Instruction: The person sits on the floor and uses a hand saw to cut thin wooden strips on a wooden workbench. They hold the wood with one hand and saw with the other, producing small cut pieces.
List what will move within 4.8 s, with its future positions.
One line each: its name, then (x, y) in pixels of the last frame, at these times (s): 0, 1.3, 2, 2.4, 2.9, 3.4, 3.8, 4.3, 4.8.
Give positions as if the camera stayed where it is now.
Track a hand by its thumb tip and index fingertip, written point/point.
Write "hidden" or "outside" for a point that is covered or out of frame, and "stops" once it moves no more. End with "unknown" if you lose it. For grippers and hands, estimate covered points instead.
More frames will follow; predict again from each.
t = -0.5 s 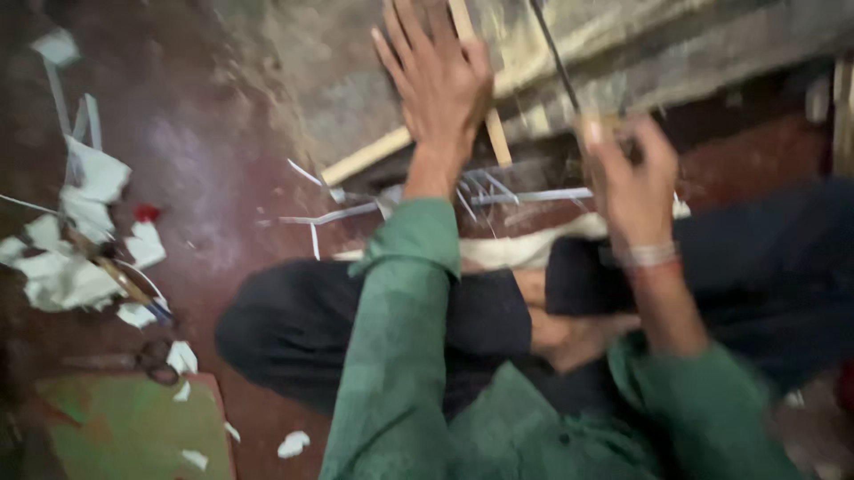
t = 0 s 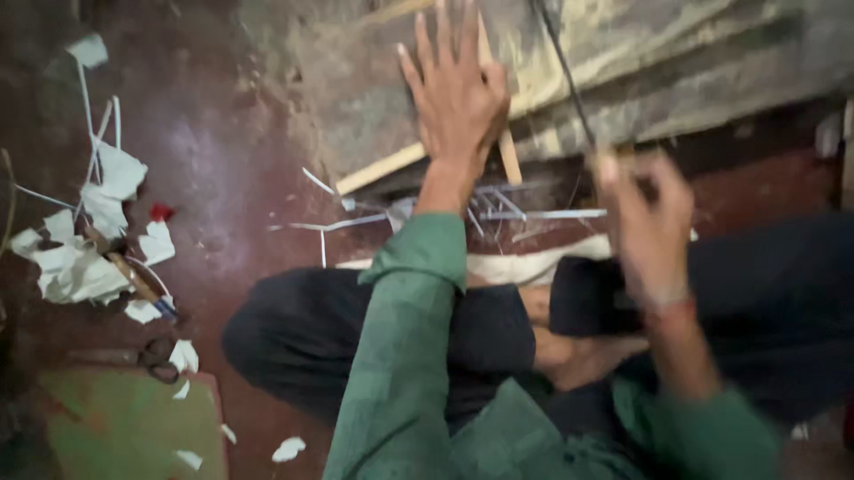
hand saw with wooden handle: (579, 109) (580, 125) (570, 93) (566, 113) (621, 150) (611, 134) (583, 117) (512, 129) (575, 125)
long thin wooden strip: (435, 147) (433, 144) (434, 146) (435, 131) (447, 144) (440, 139) (429, 154) (429, 154) (412, 157)
short wooden strip: (499, 99) (499, 99) (499, 99) (499, 99) (499, 99) (499, 99) (499, 99) (475, 127) (466, 114)
left hand: (475, 64)/outside (488, 71)/(465, 8) (495, 71)/(478, 8) (498, 82)/(482, 2) (488, 78)/(465, 7) (526, 135)/(507, 110) (500, 132)/(490, 110) (480, 117)/(469, 94) (480, 134)/(473, 111)
right hand: (601, 153)/(599, 167) (596, 157)/(595, 155) (597, 153)/(601, 161) (589, 185)/(594, 191) (640, 218)/(625, 224) (593, 212)/(606, 198) (562, 188)/(589, 164) (483, 183)/(527, 148) (572, 200)/(592, 177)

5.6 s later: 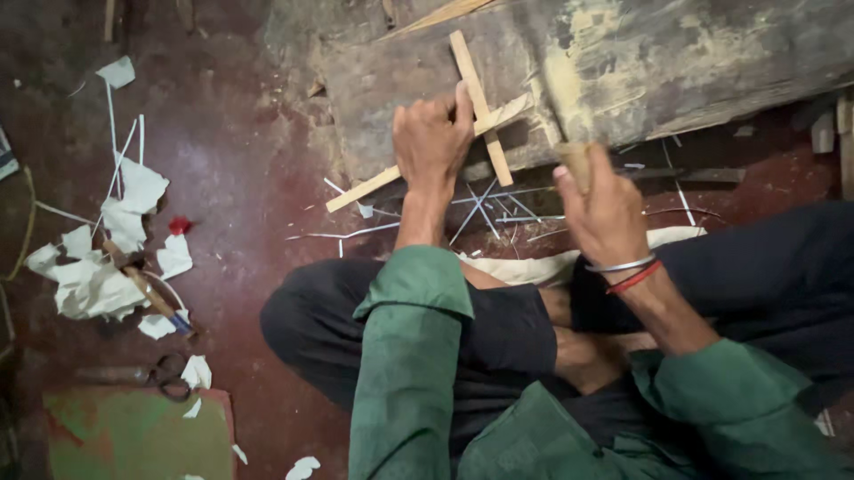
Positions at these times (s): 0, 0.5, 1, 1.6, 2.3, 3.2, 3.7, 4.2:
hand saw with wooden handle: (552, 109) (542, 117) (552, 129) (552, 132) (534, 104) (615, 153) (565, 137) (537, 113)
left hand: (466, 91)/(456, 117) (473, 94)/(459, 127) (472, 87)/(463, 116) (468, 90)/(459, 121) (472, 95)/(466, 126) (479, 137)/(461, 125) (473, 122)/(466, 111) (481, 114)/(469, 109)
right hand: (561, 172)/(583, 155) (556, 183)/(570, 174) (555, 174)/(557, 157) (553, 180)/(558, 165) (540, 160)/(555, 161) (605, 224)/(608, 223) (568, 199)/(581, 186) (544, 166)/(558, 148)

